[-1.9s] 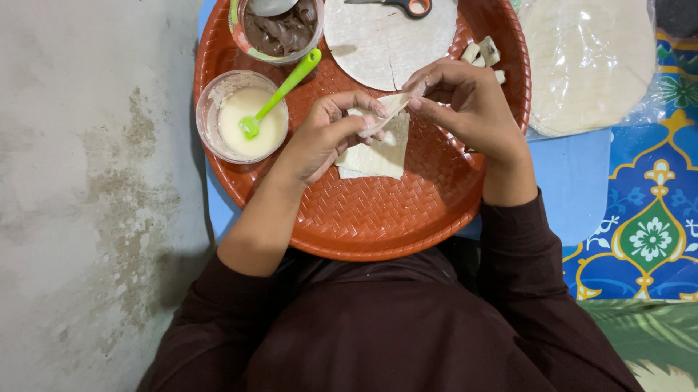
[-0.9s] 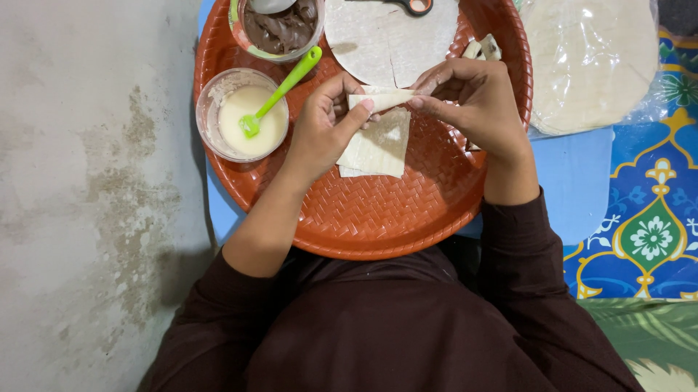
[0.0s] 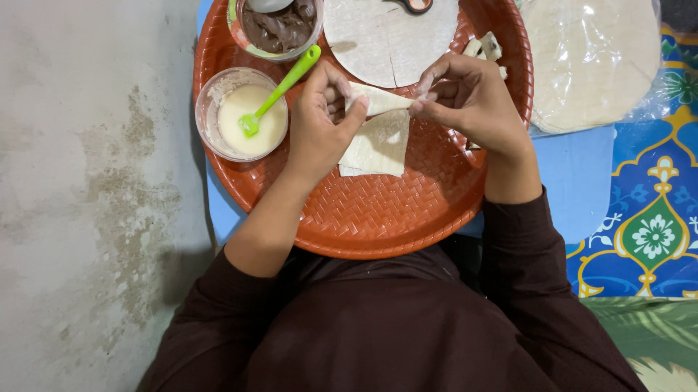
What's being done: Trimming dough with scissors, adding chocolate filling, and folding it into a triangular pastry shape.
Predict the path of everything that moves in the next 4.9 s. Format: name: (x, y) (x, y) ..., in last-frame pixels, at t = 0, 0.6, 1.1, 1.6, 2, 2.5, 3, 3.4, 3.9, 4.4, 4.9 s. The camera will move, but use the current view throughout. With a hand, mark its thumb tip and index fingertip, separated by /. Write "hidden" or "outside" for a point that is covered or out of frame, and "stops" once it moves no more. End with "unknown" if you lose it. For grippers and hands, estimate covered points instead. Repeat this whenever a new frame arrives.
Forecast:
wedge-shaped pastry wrapper with chocolate filling: (377, 101) (372, 98) (377, 121) (376, 128) (375, 121) (380, 122) (378, 124) (382, 130) stops
left hand: (364, 104)/(346, 95) (357, 99)/(352, 83) (371, 117)/(371, 82) (376, 128)/(374, 87) (381, 133)/(377, 85) (384, 129)/(380, 84) (381, 130)/(380, 89) (381, 130)/(381, 93) (383, 131)/(385, 93) (378, 130)/(384, 94) (376, 133)/(386, 100)
right hand: (416, 110)/(424, 92) (414, 117)/(426, 102) (401, 133)/(394, 126) (402, 161)/(395, 162) (389, 158)/(385, 148) (386, 148)/(399, 125) (391, 162)/(389, 142) (399, 142)/(403, 143) (395, 145)/(403, 142) (395, 137)/(397, 142) (400, 143)/(399, 145)

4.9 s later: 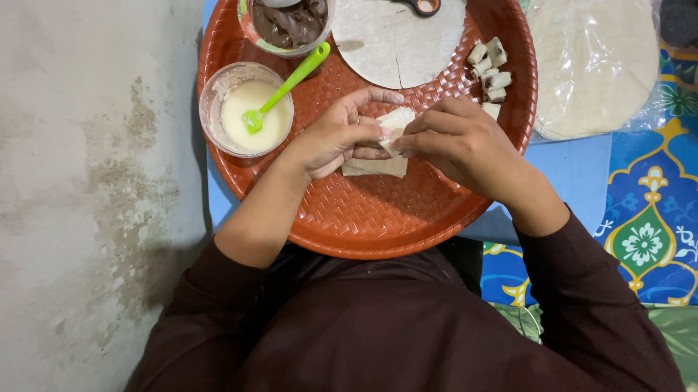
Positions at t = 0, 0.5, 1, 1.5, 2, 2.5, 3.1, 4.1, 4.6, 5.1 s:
wedge-shaped pastry wrapper with chocolate filling: (392, 135) (391, 138) (388, 134) (390, 133) (404, 117) (405, 114) (403, 107) (409, 122) (409, 121) (406, 116)
left hand: (383, 133)/(394, 101) (383, 139)/(400, 97) (391, 143)/(397, 90) (391, 144)/(392, 86) (402, 125)/(396, 100) (400, 113)/(388, 92) (399, 125)/(387, 78) (380, 119)/(386, 109) (381, 120)/(386, 106) (374, 98)/(374, 88)
right hand: (407, 144)/(407, 146) (400, 147)/(408, 146) (401, 136)/(403, 130) (399, 142)/(403, 125) (411, 121)/(415, 111) (413, 115)/(416, 106) (423, 116)/(427, 100) (424, 115)/(427, 104) (420, 119)/(422, 107) (435, 118)/(427, 110)

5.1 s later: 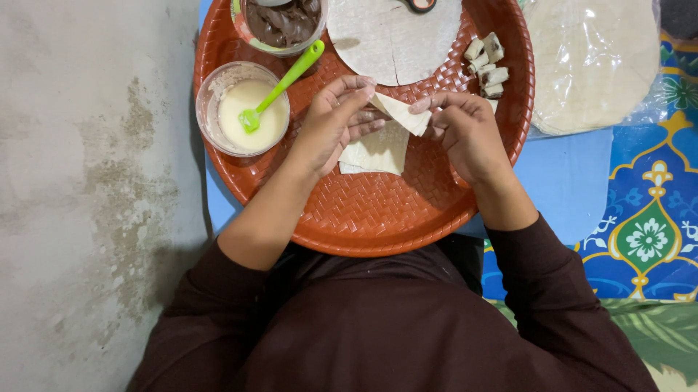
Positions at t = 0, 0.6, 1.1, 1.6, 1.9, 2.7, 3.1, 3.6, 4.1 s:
wedge-shaped pastry wrapper with chocolate filling: (402, 113) (395, 113) (396, 120) (395, 119) (401, 125) (408, 128) (408, 127) (410, 125) (405, 127)
left hand: (370, 95)/(370, 85) (381, 98)/(376, 88) (388, 106)/(381, 98) (394, 105)/(392, 109) (397, 109)/(392, 99) (399, 108)/(400, 102) (401, 117)/(389, 92) (405, 126)/(399, 109) (396, 124)/(399, 106)
right hand: (432, 114)/(424, 107) (418, 113)/(415, 109) (408, 119)/(410, 110) (406, 120)/(410, 108) (409, 119)/(412, 108) (413, 114)/(417, 107) (408, 110)/(411, 103) (415, 106)/(416, 101) (412, 118)/(415, 106)

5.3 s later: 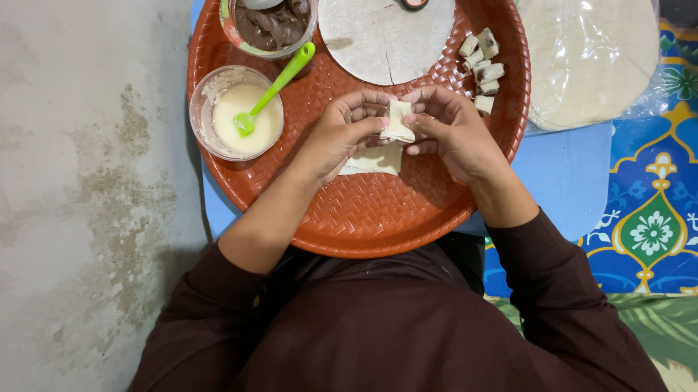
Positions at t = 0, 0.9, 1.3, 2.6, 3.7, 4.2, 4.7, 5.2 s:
wedge-shaped pastry wrapper with chocolate filling: (398, 122) (404, 114) (393, 113) (388, 129) (378, 132) (374, 130) (365, 130) (360, 130)
left hand: (385, 122)/(389, 103) (385, 129)/(389, 90) (396, 132)/(380, 111) (359, 122)/(358, 117) (355, 114)/(361, 103) (352, 109)/(359, 95) (345, 113)/(349, 89) (343, 111)/(343, 86)
right hand: (409, 115)/(409, 102) (406, 116)/(406, 97) (416, 114)/(410, 92) (419, 142)/(418, 108) (401, 121)/(399, 110) (401, 121)/(405, 107) (383, 134)/(378, 104) (376, 143)/(366, 112)

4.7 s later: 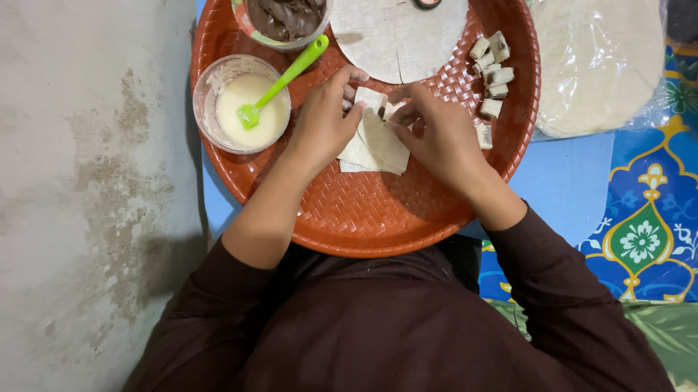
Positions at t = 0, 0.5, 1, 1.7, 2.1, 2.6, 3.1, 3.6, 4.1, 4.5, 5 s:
wedge-shaped pastry wrapper with chocolate filling: (378, 127) (373, 127) (391, 135) (390, 130) (391, 132) (387, 131) (394, 131) (398, 134) (397, 129) (378, 166) (384, 157)
left hand: (358, 108)/(364, 83) (356, 107)/(358, 81) (372, 116)/(380, 115) (369, 117)/(375, 110) (376, 109)/(377, 95) (375, 114)/(376, 105) (376, 123)/(378, 113) (371, 139)/(369, 121) (368, 147)/(372, 124) (376, 178)/(371, 161) (367, 166)/(375, 134)
right hand: (397, 132)/(394, 101) (388, 141)/(381, 109) (419, 119)/(406, 115) (420, 147)/(392, 124) (408, 136)/(418, 135) (405, 144)/(413, 133) (413, 139)/(419, 127) (424, 131)/(429, 114) (391, 169)/(381, 144) (391, 173)/(387, 172) (396, 163)/(397, 150)

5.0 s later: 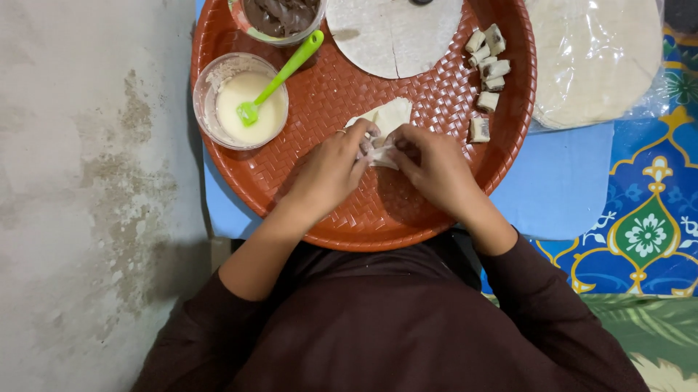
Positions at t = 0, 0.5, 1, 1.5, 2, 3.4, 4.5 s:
wedge-shaped pastry wrapper with chocolate filling: (382, 155) (383, 144) (387, 141) (386, 137) (384, 136) (374, 163) (376, 173)
left hand: (364, 163)/(372, 132) (368, 151)/(365, 130) (370, 163)/(374, 160) (369, 175)/(378, 159) (371, 183)/(378, 160) (366, 154)/(354, 138) (364, 165)/(361, 142)
right hand: (393, 160)/(394, 147) (398, 149)/(398, 128) (401, 146)/(399, 127) (406, 126)/(405, 106) (403, 125)/(401, 114) (388, 183)/(395, 182) (377, 164)/(380, 149)

